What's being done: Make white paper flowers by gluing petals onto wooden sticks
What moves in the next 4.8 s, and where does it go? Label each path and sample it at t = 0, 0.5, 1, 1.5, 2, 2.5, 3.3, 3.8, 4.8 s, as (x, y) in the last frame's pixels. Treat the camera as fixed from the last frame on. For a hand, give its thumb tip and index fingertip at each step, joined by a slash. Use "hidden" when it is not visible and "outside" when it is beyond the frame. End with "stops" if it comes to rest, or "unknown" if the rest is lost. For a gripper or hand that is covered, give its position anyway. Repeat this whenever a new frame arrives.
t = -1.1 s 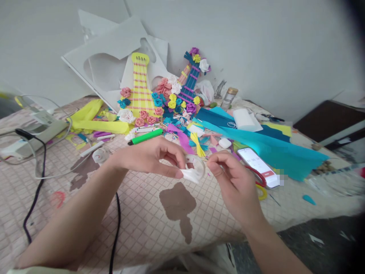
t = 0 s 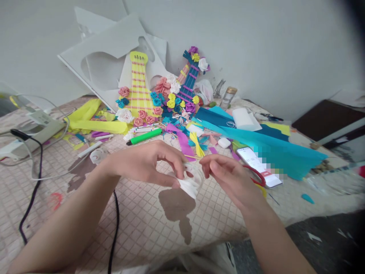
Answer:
folded white paper petal piece: (188, 187) (188, 151) (170, 124) (183, 139) (186, 142) (187, 141) (186, 138) (188, 142) (191, 139)
small translucent spool: (193, 177) (190, 143) (171, 153) hidden hidden hidden hidden hidden hidden
left hand: (180, 187)/(183, 187) (181, 153)/(181, 153) (170, 127)/(166, 131) (185, 140)/(182, 143) (188, 142)/(186, 145) (189, 141)/(187, 144) (187, 140)/(184, 142) (190, 145)/(186, 144) (192, 151)/(187, 144)
right hand: (206, 166)/(201, 165) (197, 153)/(196, 149) (172, 155)/(170, 154) (187, 147)/(186, 144) (189, 146)/(188, 146) (192, 145)/(190, 146) (191, 145)/(191, 143) (189, 146)/(189, 145) (192, 142)/(189, 147)

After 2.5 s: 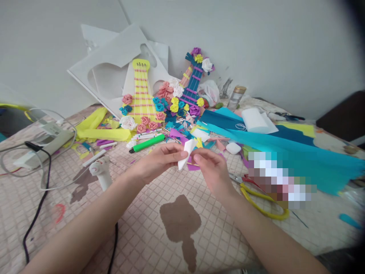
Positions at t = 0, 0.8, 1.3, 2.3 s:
folded white paper petal piece: (186, 152) (186, 148) (189, 152) (193, 149)
left hand: (189, 154)/(187, 156) (187, 150)/(185, 153) (191, 156)/(187, 155) (194, 163)/(188, 154)

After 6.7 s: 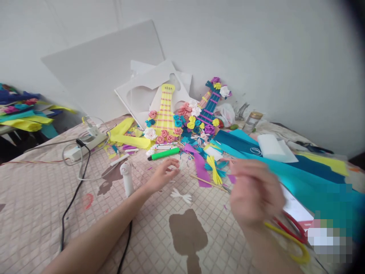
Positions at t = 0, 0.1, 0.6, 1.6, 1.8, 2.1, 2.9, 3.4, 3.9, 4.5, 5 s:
folded white paper petal piece: (181, 196) (181, 196) (181, 196) (181, 196) (181, 196) (181, 196) (194, 173) (190, 184) (187, 189) (188, 190) (190, 199)
left hand: (177, 170)/(178, 170) (175, 169)/(176, 169) (183, 162)/(184, 160) (224, 153)/(223, 148) (223, 151)/(219, 152) (198, 178)/(200, 176) (192, 179)/(192, 175) (192, 188)/(190, 185) (188, 192)/(188, 186) (187, 192)/(189, 185) (189, 204)/(190, 193)
right hand: (232, 173)/(227, 171) (217, 167)/(212, 166) (190, 188)/(188, 193) (195, 184)/(194, 191) (197, 180)/(194, 184) (200, 174)/(197, 178) (198, 175)/(196, 171) (191, 183)/(189, 180) (194, 190)/(191, 183) (191, 193)/(192, 190) (193, 202)/(193, 199)

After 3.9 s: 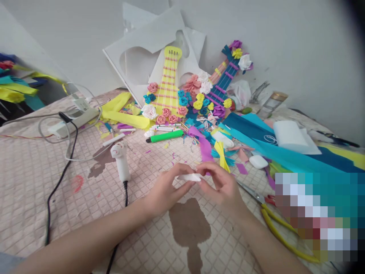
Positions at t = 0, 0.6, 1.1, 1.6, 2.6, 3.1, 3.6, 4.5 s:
folded white paper petal piece: (191, 177) (191, 179) (193, 189) (196, 188) (194, 186) (192, 181) stops
thin wooden stick: (211, 169) (211, 169) (211, 169) (211, 169) (211, 169) (207, 163) (211, 164) (193, 174)
left hand: (193, 183)/(194, 176) (192, 183)/(195, 176) (194, 196)/(196, 184) (197, 195)/(198, 182) (196, 187)/(193, 186) (193, 180)/(191, 181) (191, 178)/(191, 179) (191, 177)/(192, 178)
right hand: (200, 180)/(198, 173) (197, 185)/(199, 182) (198, 195)/(199, 193) (197, 187)/(198, 190) (196, 183)/(196, 187) (210, 169)/(209, 169) (209, 166)/(206, 165) (200, 177)/(197, 181)

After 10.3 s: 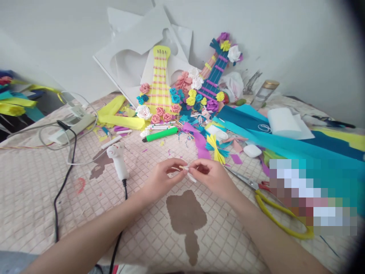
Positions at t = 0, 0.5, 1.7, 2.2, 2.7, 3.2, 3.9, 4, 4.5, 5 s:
white hot glue gun: (119, 162) (119, 162) (133, 179) (171, 210) (170, 208) stops
left hand: (186, 171)/(187, 168) (184, 166)/(184, 160) (140, 188)/(141, 180) (152, 209)/(164, 200) (154, 207)/(162, 201) (156, 206)/(161, 201) (158, 204)/(161, 203) stops

